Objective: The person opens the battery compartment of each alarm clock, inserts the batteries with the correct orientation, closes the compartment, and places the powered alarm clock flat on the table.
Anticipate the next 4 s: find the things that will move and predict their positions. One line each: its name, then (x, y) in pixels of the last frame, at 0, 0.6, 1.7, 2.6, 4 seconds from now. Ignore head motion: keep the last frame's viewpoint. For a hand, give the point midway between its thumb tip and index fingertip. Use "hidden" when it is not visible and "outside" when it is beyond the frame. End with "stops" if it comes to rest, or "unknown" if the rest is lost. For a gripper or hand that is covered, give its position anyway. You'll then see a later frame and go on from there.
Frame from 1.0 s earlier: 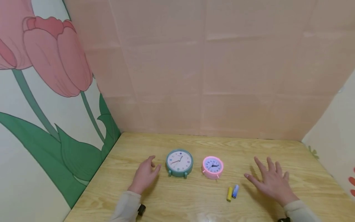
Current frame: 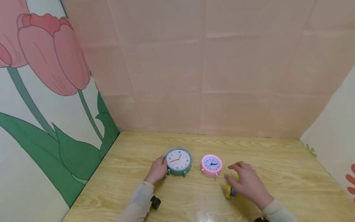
teal alarm clock: (179, 161) (180, 164) (183, 169) (192, 168) (186, 170)
left hand: (173, 158) (174, 160) (178, 170) (191, 179) (188, 159)
right hand: (233, 173) (209, 180) (200, 175) (201, 167) (193, 178)

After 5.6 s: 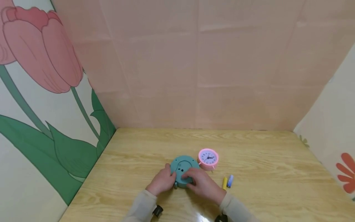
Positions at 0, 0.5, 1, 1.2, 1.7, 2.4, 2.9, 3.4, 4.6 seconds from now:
teal battery cover: (183, 175) (184, 175) (183, 174) (183, 174) (183, 175) (182, 174) (182, 173) (181, 173) (189, 169)
right hand: (190, 183) (193, 177) (191, 176) (190, 176) (190, 176) (191, 177) (191, 175) (189, 175) (194, 170)

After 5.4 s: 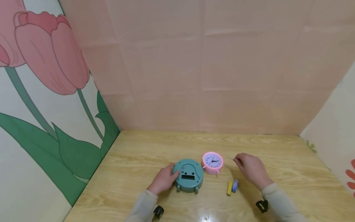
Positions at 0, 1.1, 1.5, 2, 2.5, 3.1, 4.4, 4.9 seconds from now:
teal battery cover: (235, 160) (235, 169) stops
yellow battery: (229, 188) (229, 188) (229, 188) (228, 190) (227, 190) (222, 184) (220, 181) (219, 181)
right hand: (241, 161) (242, 174) (235, 184) (234, 186) (231, 186) (227, 187) (222, 177) (222, 177)

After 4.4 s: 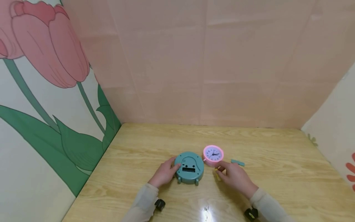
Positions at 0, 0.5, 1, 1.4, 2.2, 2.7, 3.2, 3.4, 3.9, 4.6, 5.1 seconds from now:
blue battery: (235, 181) (235, 181) (235, 181) (235, 181) (235, 181) (236, 183) (238, 184) (238, 183) (215, 166) hidden hidden
right hand: (223, 171) (223, 171) (224, 176) (224, 177) (241, 169) (244, 174) (244, 176) (241, 173) (218, 160) (193, 166) (191, 170)

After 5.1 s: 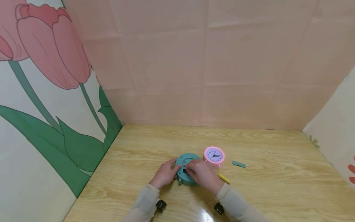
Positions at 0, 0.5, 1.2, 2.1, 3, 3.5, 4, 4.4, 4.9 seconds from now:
right hand: (192, 171) (190, 172) (191, 175) (199, 163) (197, 163) (194, 164) (193, 163) (195, 163) (197, 163)

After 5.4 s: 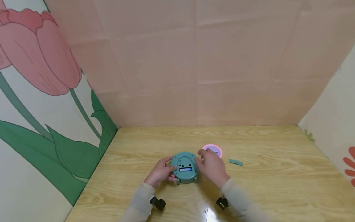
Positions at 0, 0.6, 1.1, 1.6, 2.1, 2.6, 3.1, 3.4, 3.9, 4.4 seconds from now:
teal battery cover: (236, 162) (236, 162) (233, 161) (232, 161) (219, 158) (205, 158) (187, 166) stops
right hand: (204, 158) (238, 162) (242, 165) (241, 164) (228, 162) (207, 166) (196, 169) (194, 168) stops

